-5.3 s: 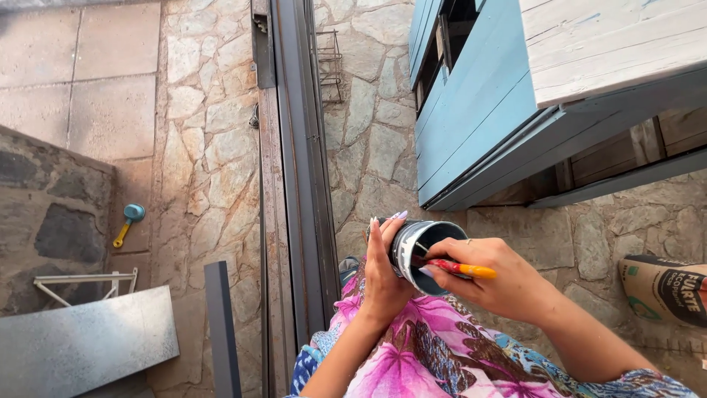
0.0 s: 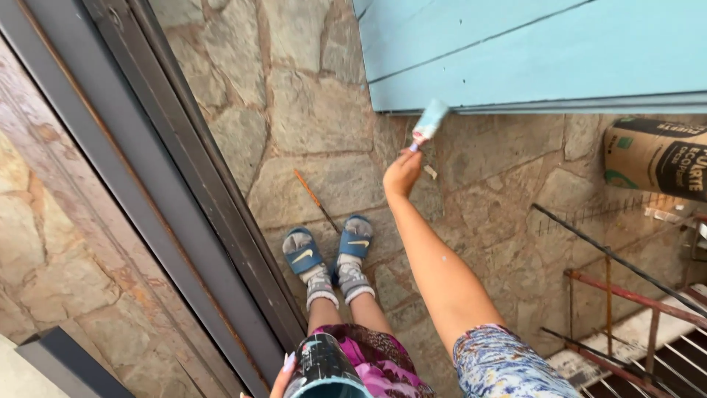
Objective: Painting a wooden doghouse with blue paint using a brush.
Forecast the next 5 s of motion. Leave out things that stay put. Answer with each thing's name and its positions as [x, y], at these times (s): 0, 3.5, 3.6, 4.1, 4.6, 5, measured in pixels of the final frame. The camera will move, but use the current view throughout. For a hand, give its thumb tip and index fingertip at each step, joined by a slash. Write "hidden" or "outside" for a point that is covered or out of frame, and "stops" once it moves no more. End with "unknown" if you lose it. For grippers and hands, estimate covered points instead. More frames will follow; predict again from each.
paintbrush with red and yellow handle: [418, 142] [559, 175] outside hidden hidden hidden
right hand: [413, 148]/[404, 152] [561, 188]/[535, 193] outside/[673, 241] unknown

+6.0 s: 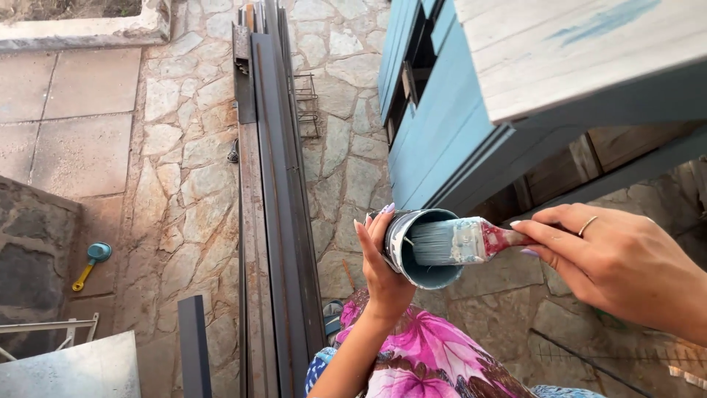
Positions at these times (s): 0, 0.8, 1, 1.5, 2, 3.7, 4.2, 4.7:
black paint cup with blue interior: [423, 248] [442, 304] [434, 289] [408, 265] [386, 252] hidden hidden [368, 320]
paintbrush with red and yellow handle: [508, 238] [575, 294] [533, 291] [434, 260] [481, 256] [400, 249] [400, 250] [404, 243]
left hand: [419, 244]/[358, 229] [441, 295]/[372, 300] [435, 279]/[364, 281] [417, 267]/[342, 242] [403, 255]/[321, 232] unknown
right hand: [542, 252]/[520, 222] [614, 298]/[598, 281] [553, 332]/[525, 294] [433, 281]/[425, 271] [502, 267]/[489, 246] [399, 248]/[400, 249] [399, 252]/[400, 251] [403, 246]/[400, 245]

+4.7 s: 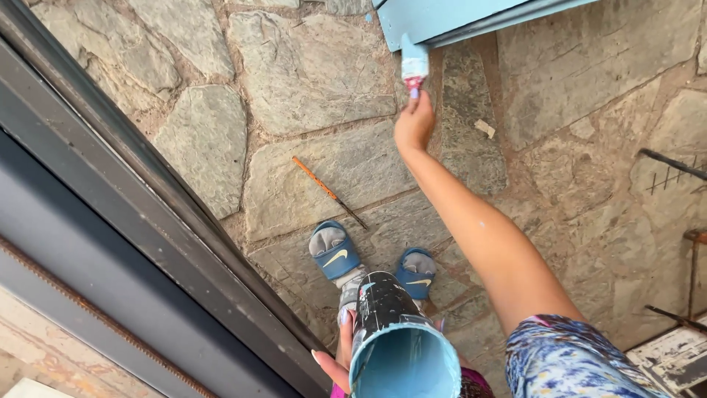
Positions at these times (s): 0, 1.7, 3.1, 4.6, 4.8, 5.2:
paintbrush with red and yellow handle: [414, 88] [450, 83] [405, 86] hidden hidden hidden
left hand: [320, 352]/[348, 307] outside/[356, 368] unknown
right hand: [415, 99]/[407, 96] [444, 91]/[441, 87] [403, 93]/[404, 93] unknown

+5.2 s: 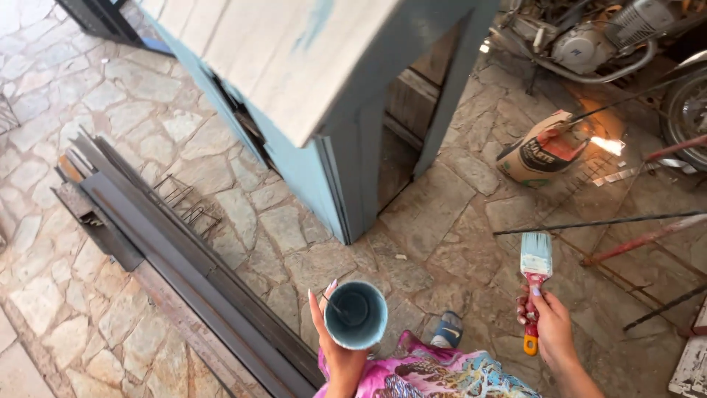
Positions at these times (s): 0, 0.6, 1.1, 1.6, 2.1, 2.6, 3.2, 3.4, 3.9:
black paint cup with blue interior: [355, 315] [487, 269] [513, 221] [491, 134] [517, 94] [599, 62] [626, 68] [618, 74] [605, 79]
paintbrush with red and yellow handle: [535, 290] [661, 264] [662, 208] [637, 101] [648, 16] [674, 64] [644, 62] [646, 61] [641, 22]
left hand: [373, 320]/[306, 297] [515, 282]/[442, 254] [535, 239]/[469, 203] [510, 151]/[451, 117] [534, 104]/[473, 83] [586, 71]/[560, 51] [611, 78]/[594, 66] [612, 83]/[581, 77] [614, 87]/[571, 88]
right hand: [533, 290]/[521, 289] [658, 268]/[643, 262] [667, 216]/[654, 212] [645, 118]/[637, 106] [673, 41]/[656, 25] [697, 71]/outside [654, 63]/[631, 66] [658, 62]/[637, 66] outside/[641, 12]

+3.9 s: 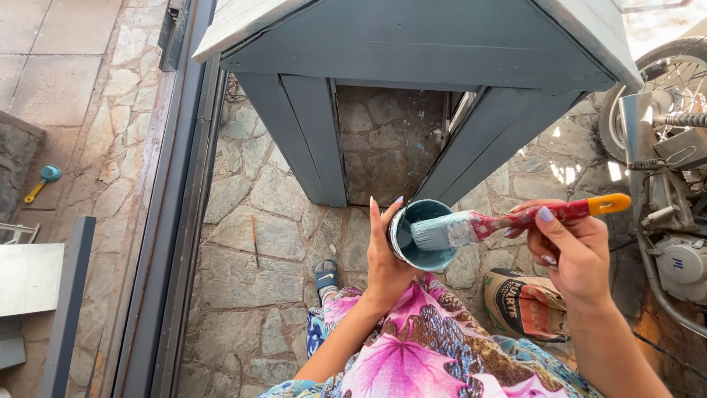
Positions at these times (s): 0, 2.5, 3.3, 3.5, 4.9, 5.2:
black paint cup with blue interior: [423, 234] hidden hidden [260, 260] [309, 217] [304, 222]
paintbrush with red and yellow handle: [508, 221] [363, 150] [361, 156] [372, 172] [394, 124] [358, 165]
right hand: [541, 213]/[520, 211] [373, 153]/[369, 155] [370, 160]/[368, 166] [379, 175]/[377, 175] [386, 118]/[390, 119] [354, 163]/[355, 157]

